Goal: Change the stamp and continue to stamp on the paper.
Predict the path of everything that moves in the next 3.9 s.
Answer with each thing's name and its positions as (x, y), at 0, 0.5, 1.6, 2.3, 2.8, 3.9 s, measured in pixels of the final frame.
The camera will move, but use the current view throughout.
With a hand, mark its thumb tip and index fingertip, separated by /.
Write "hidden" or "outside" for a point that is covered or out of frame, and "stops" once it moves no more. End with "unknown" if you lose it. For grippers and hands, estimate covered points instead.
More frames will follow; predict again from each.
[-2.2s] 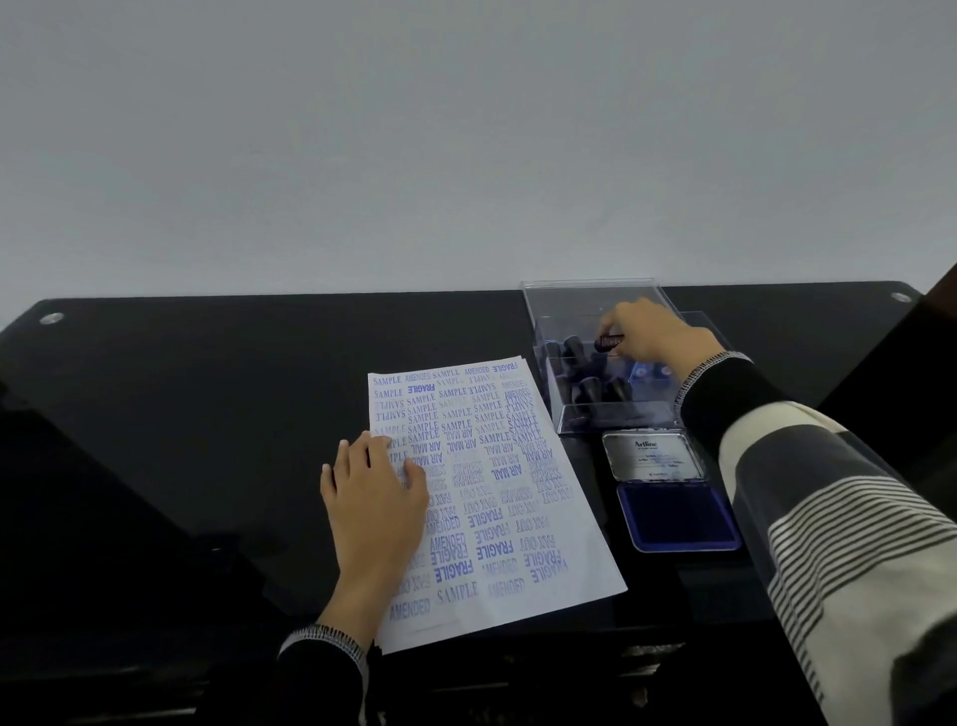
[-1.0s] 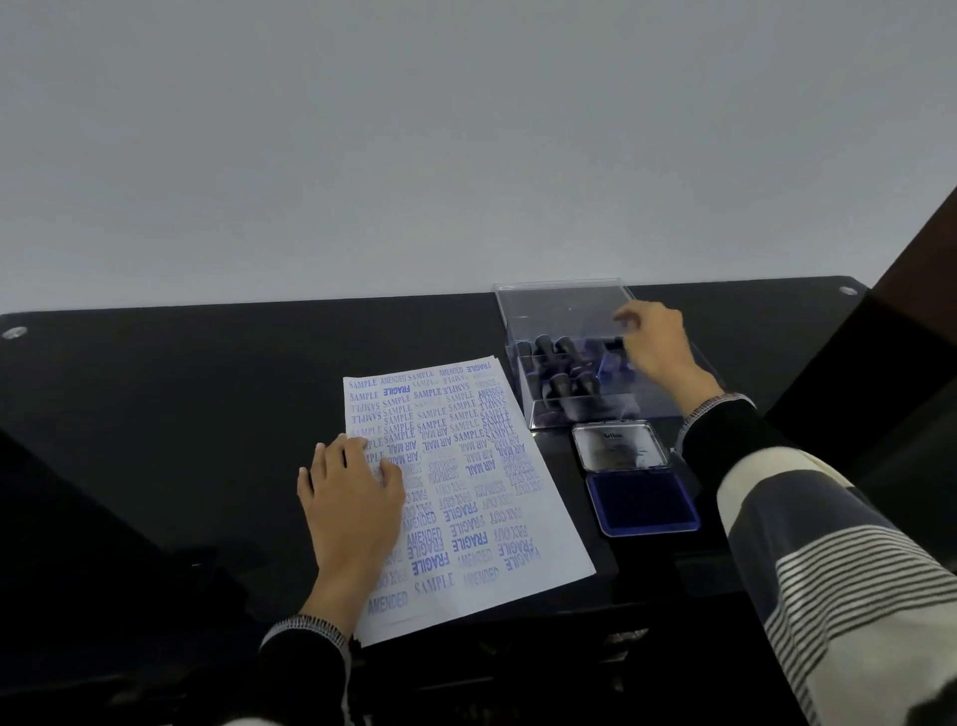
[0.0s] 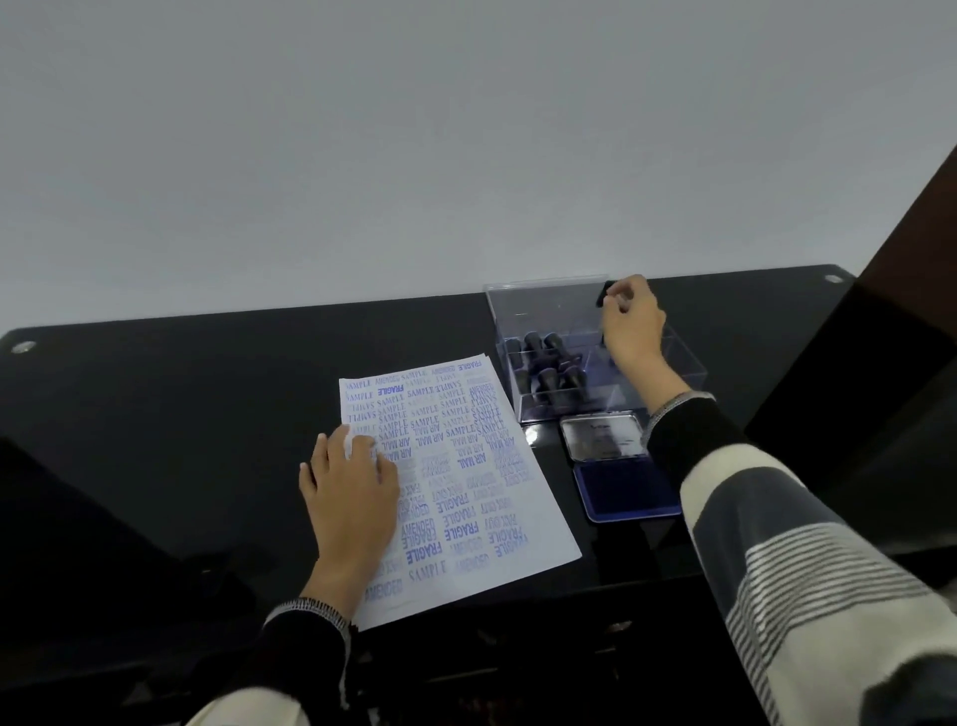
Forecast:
black rubber stamp with blue cap: (612, 296) (651, 406) hidden hidden (635, 446) hidden
left hand: (380, 461)/(370, 450) (499, 437)/(493, 412) (601, 500)/(573, 444) (387, 454)/(367, 431) stops
right hand: (611, 301)/(607, 296) (633, 407)/(636, 411) (624, 471)/(617, 447) (626, 470)/(620, 448) (622, 457)/(634, 438) (601, 502)/(588, 474)

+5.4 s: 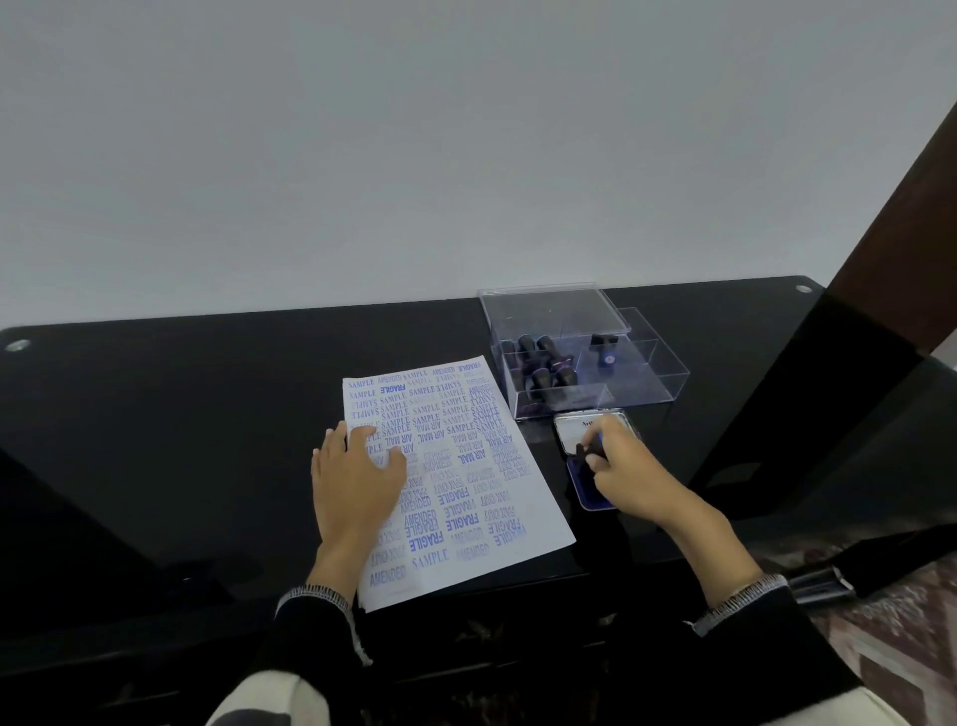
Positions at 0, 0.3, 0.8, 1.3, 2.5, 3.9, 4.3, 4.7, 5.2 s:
black rubber stamp with blue cap: (589, 448) (537, 451) (528, 465) (522, 467) (521, 467) (617, 445) (618, 462) (615, 469) (611, 470)
right hand: (597, 461)/(584, 451) (526, 453)/(534, 438) (529, 465)/(524, 434) (521, 470)/(520, 444) (515, 470)/(517, 452) (602, 440)/(612, 430) (606, 465)/(610, 448) (604, 476)/(610, 456) (604, 480)/(606, 458)

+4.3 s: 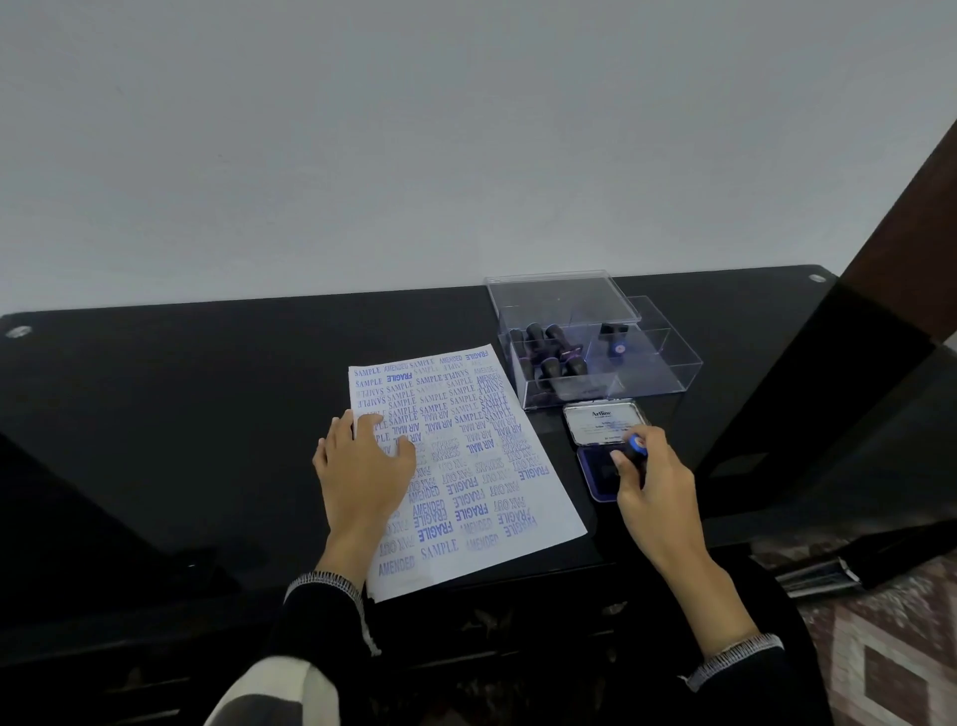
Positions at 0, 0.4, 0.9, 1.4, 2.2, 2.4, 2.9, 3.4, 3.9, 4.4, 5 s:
black rubber stamp with blue cap: (631, 454) (627, 461) (623, 461) (624, 460) (557, 450) (551, 459) (547, 464) stops
right hand: (618, 456)/(623, 439) (617, 467)/(623, 447) (616, 471)/(618, 450) (616, 473)/(618, 448) (551, 448)/(552, 418) (543, 460)/(544, 436) (539, 466)/(539, 439) (534, 469)/(536, 439) (530, 472)/(533, 443) (530, 473)/(532, 450) (529, 471)/(533, 457)

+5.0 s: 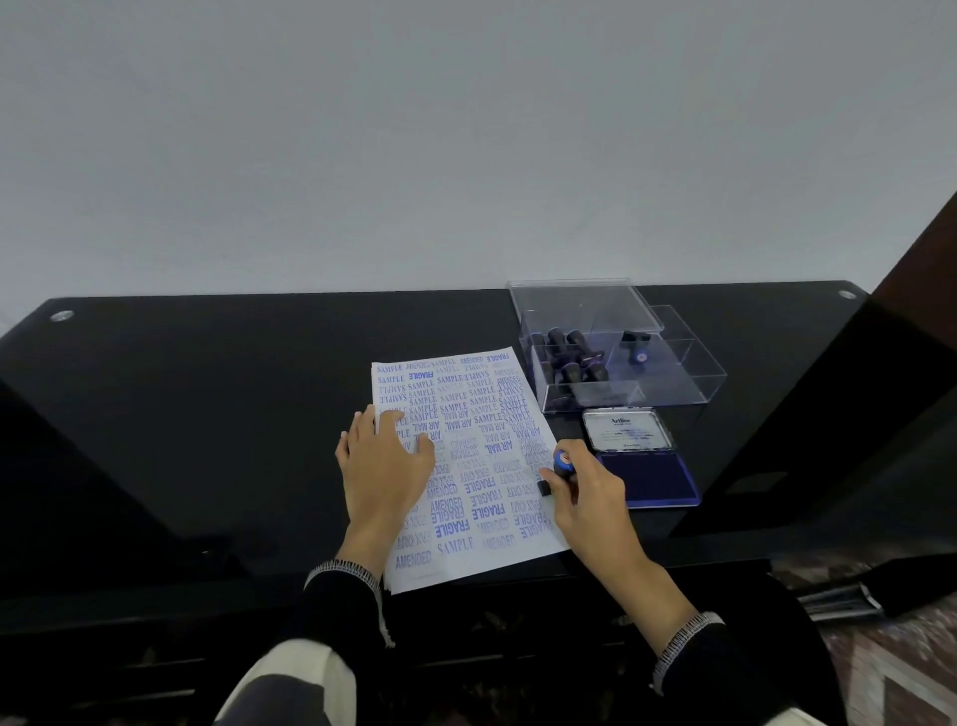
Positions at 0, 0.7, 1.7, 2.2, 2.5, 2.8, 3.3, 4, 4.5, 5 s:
black rubber stamp with blue cap: (559, 470) (559, 469) (560, 470) (560, 471) (604, 443) (643, 442) (618, 425) (624, 321) (631, 321) (621, 333)
right hand: (547, 473)/(551, 460) (545, 472)/(551, 462) (545, 472)/(550, 464) (545, 474)/(555, 469) (581, 438)/(594, 436) (638, 427)/(640, 428) (620, 415)/(616, 410) (627, 325)/(629, 315) (636, 317)/(640, 311) (609, 323)/(619, 324)

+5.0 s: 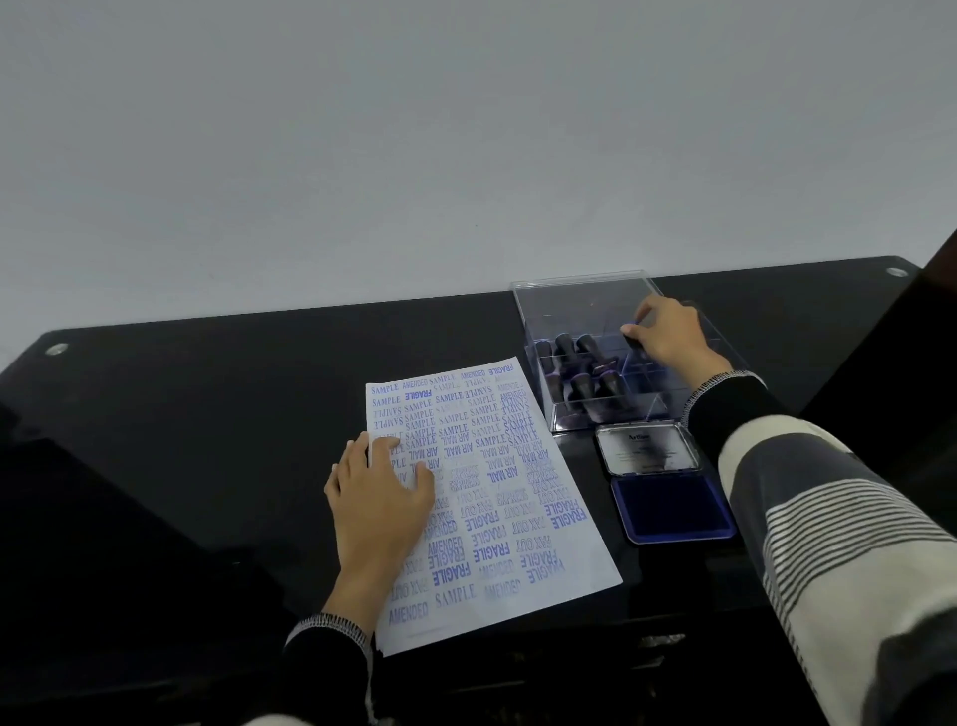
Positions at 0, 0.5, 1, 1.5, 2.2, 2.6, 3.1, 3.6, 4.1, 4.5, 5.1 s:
black rubber stamp with blue cap: hidden (653, 345) (672, 297) (665, 405) hidden hidden hidden hidden hidden (651, 479) (651, 488)
left hand: (420, 461)/(397, 440) (419, 462)/(397, 441) (420, 462)/(396, 442) (420, 465)/(397, 445) (417, 467)/(408, 454) (497, 474)/(497, 452) (634, 523)/(606, 463) (618, 508)/(610, 464) (398, 470)/(395, 445) (402, 470)/(388, 453) (403, 472)/(389, 456)
right hand: (622, 327)/(633, 327) (659, 336)/(649, 336) (676, 308)/(669, 300) (645, 398)/(645, 398) (659, 484)/(654, 480) (659, 489)/(645, 465) (661, 492)/(654, 483) (659, 490)/(650, 473) (663, 492)/(654, 469) (666, 470)/(662, 464) (657, 511)/(633, 485)

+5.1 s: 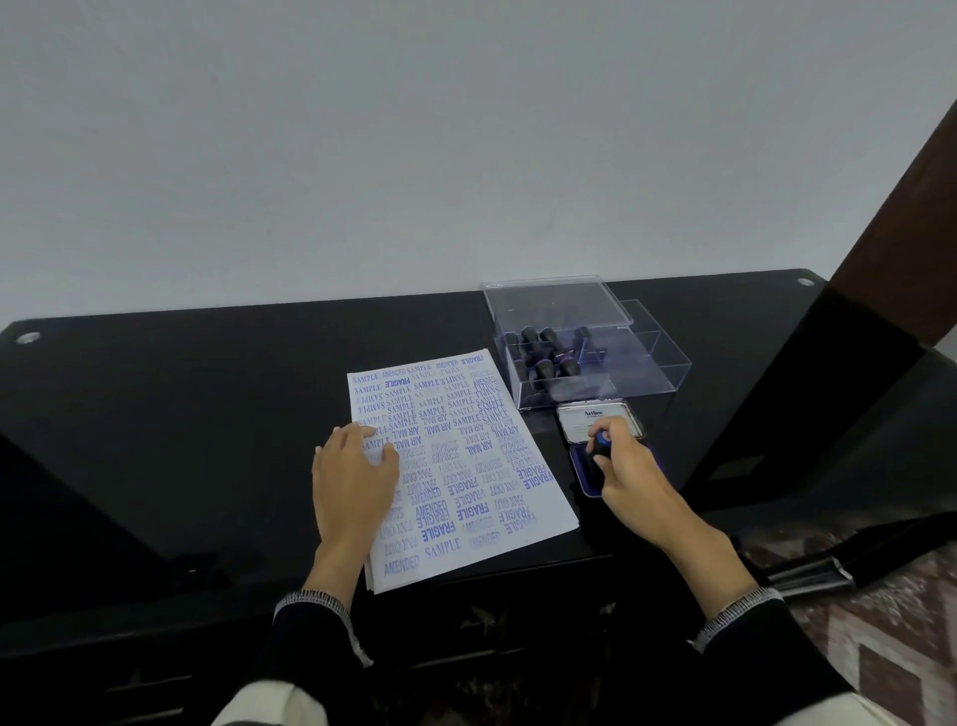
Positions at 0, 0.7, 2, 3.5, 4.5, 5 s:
black rubber stamp with blue cap: (601, 445) (589, 446) (547, 452) (546, 474) (545, 469) (609, 443)
right hand: (607, 468)/(587, 445) (599, 490)/(586, 454) (547, 459)/(542, 433) (535, 490)/(540, 456) (535, 488)/(536, 454) (597, 442)/(614, 425)

